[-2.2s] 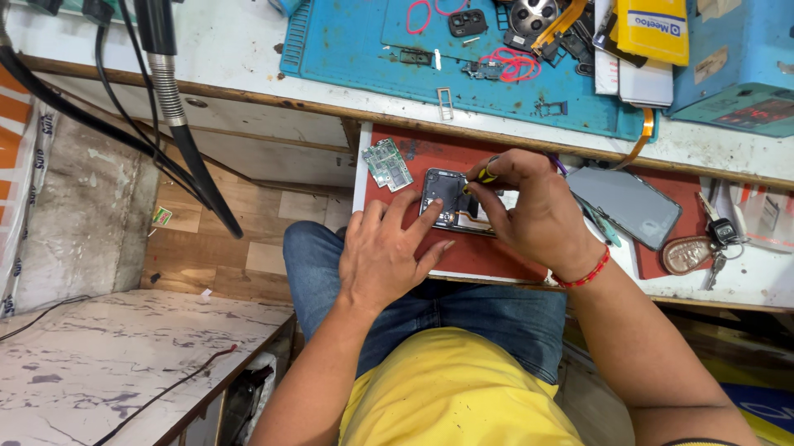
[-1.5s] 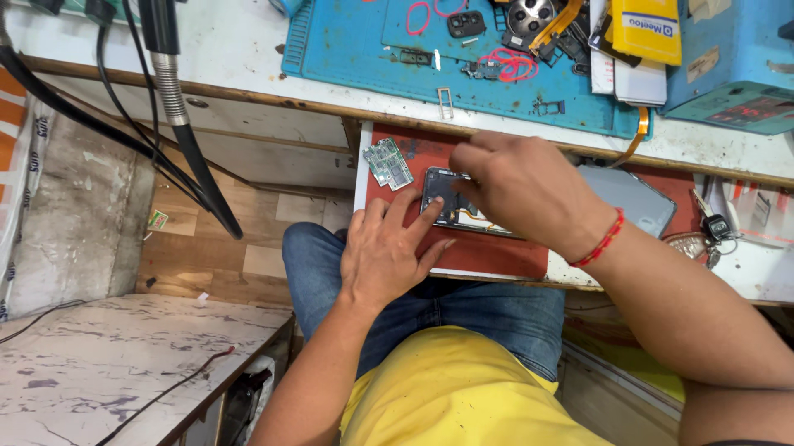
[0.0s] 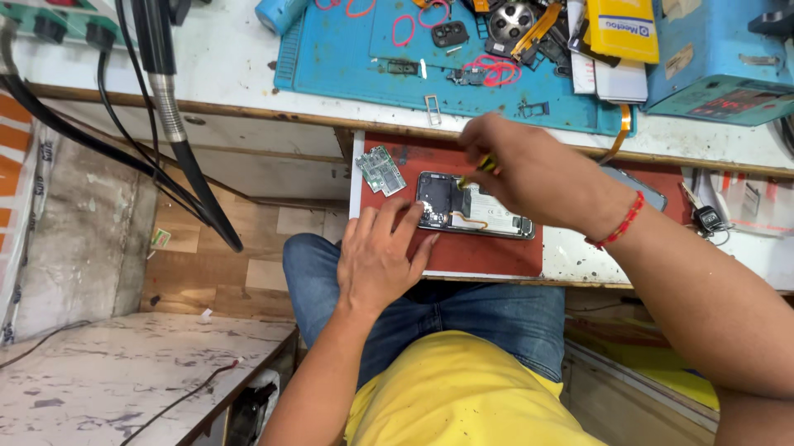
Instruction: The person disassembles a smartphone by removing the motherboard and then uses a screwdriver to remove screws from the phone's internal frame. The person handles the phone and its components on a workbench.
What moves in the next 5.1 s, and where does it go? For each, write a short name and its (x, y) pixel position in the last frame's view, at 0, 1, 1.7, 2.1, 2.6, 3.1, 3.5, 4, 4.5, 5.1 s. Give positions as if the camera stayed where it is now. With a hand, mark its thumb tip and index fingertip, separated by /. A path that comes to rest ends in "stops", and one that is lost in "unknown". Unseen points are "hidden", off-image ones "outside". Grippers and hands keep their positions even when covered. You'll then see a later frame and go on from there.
yellow and black screwdriver: (481, 168) (632, 116) hidden hidden hidden (518, 222) (522, 196) stops
right hand: (477, 162)/(488, 123) (527, 111)/(532, 108) (457, 219)/(460, 210) (461, 225)/(451, 215) (510, 214)/(510, 203) (504, 227)/(546, 210) (510, 198)/(559, 178) stops

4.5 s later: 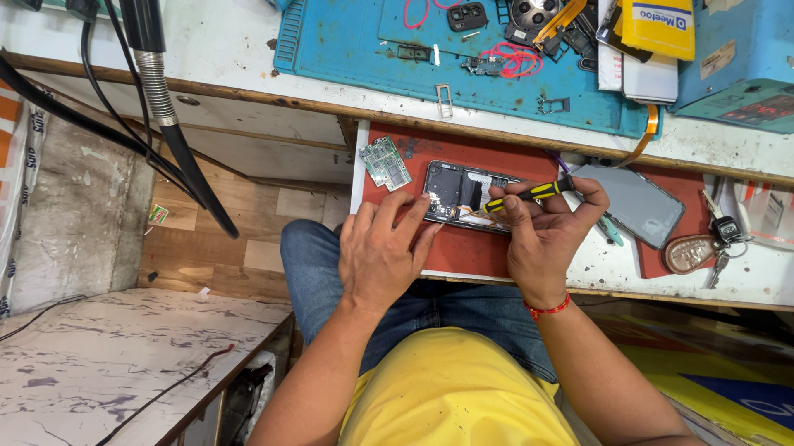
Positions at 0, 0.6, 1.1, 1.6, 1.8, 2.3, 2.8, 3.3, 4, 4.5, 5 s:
yellow and black screwdriver: (525, 196) (523, 197) (525, 197) (524, 197) (523, 198) (512, 217) (507, 220) (468, 241) (472, 226) (462, 215) (463, 216)
right hand: (511, 199)/(562, 178) (511, 201)/(564, 180) (511, 200)/(565, 179) (511, 200)/(564, 180) (509, 202)/(560, 189) (495, 219)/(550, 215) (489, 222)/(541, 221) (448, 239)/(478, 247) (466, 235)/(472, 221) (484, 233)/(482, 214) (471, 224)/(468, 197)

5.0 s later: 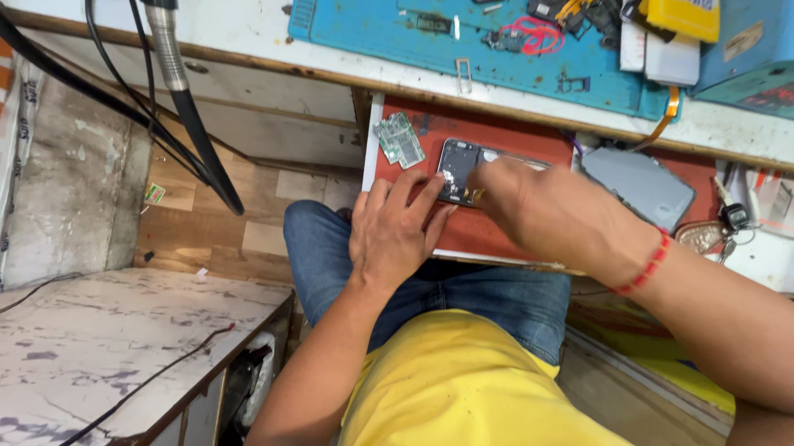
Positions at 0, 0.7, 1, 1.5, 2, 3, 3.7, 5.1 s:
yellow and black screwdriver: (479, 195) (568, 142) (606, 120) (670, 82) (667, 99) hidden hidden (620, 188)
right hand: (487, 202)/(485, 174) (658, 62)/(652, 53) (571, 83)/(574, 80) (549, 82)/(558, 78) (560, 52)/(571, 54) (562, 181)/(565, 178) (567, 187)/(559, 173) (592, 188)/(661, 188)

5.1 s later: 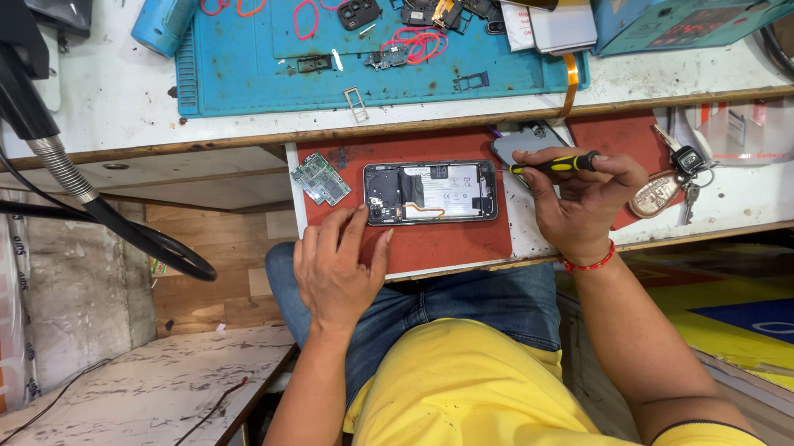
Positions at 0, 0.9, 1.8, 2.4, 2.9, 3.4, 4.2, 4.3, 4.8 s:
yellow and black screwdriver: (548, 165) (551, 164) (551, 162) (545, 163) (548, 159) (496, 159) (514, 170) (512, 189) (503, 170)
left hand: (388, 233)/(363, 207) (390, 235)/(365, 209) (389, 235)/(365, 209) (389, 235)/(365, 209) (389, 234)/(364, 207) (437, 234)/(422, 209) (465, 221)/(480, 192) (468, 222)/(480, 192) (471, 224)/(481, 193)
right hand: (526, 170)/(584, 157) (530, 169)/(586, 158) (533, 166)/(588, 154) (525, 169)/(577, 155) (532, 162)/(585, 146) (493, 173)/(492, 151) (517, 180)/(512, 161) (518, 190)/(515, 170) (509, 177)/(505, 161)

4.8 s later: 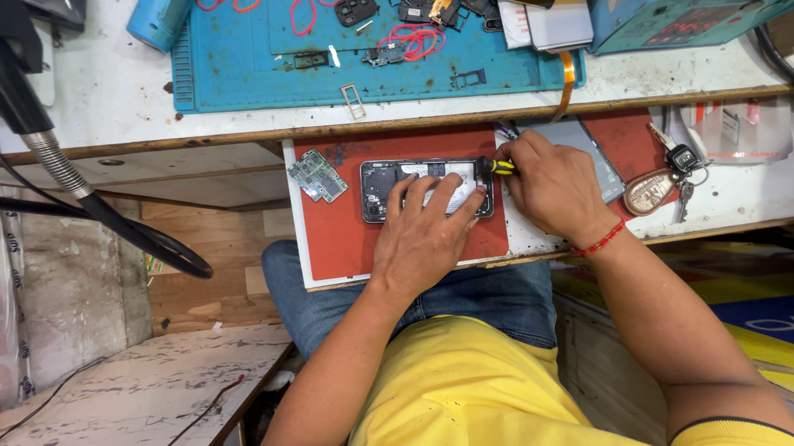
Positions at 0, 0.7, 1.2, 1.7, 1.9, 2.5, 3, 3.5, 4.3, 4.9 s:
yellow and black screwdriver: (501, 167) (495, 184) (528, 151) (582, 125) (559, 123) (546, 137) (528, 148) (517, 146) (527, 143) (520, 132)
left hand: (469, 221)/(479, 191) (470, 221)/(478, 190) (470, 220)/(480, 190) (471, 221)/(481, 190) (472, 222)/(482, 191) (472, 223)/(480, 191) (467, 221)/(478, 191) (463, 221)/(475, 193) (459, 219)/(466, 193) (462, 220)/(463, 196)
right hand: (507, 174)/(503, 158) (503, 177)/(489, 164) (518, 154)/(521, 152) (548, 141)/(556, 123) (543, 140)/(596, 103) (522, 151)/(582, 127) (511, 161)/(562, 140) (512, 155)/(511, 131) (511, 149)/(522, 126) (512, 154)/(516, 125)

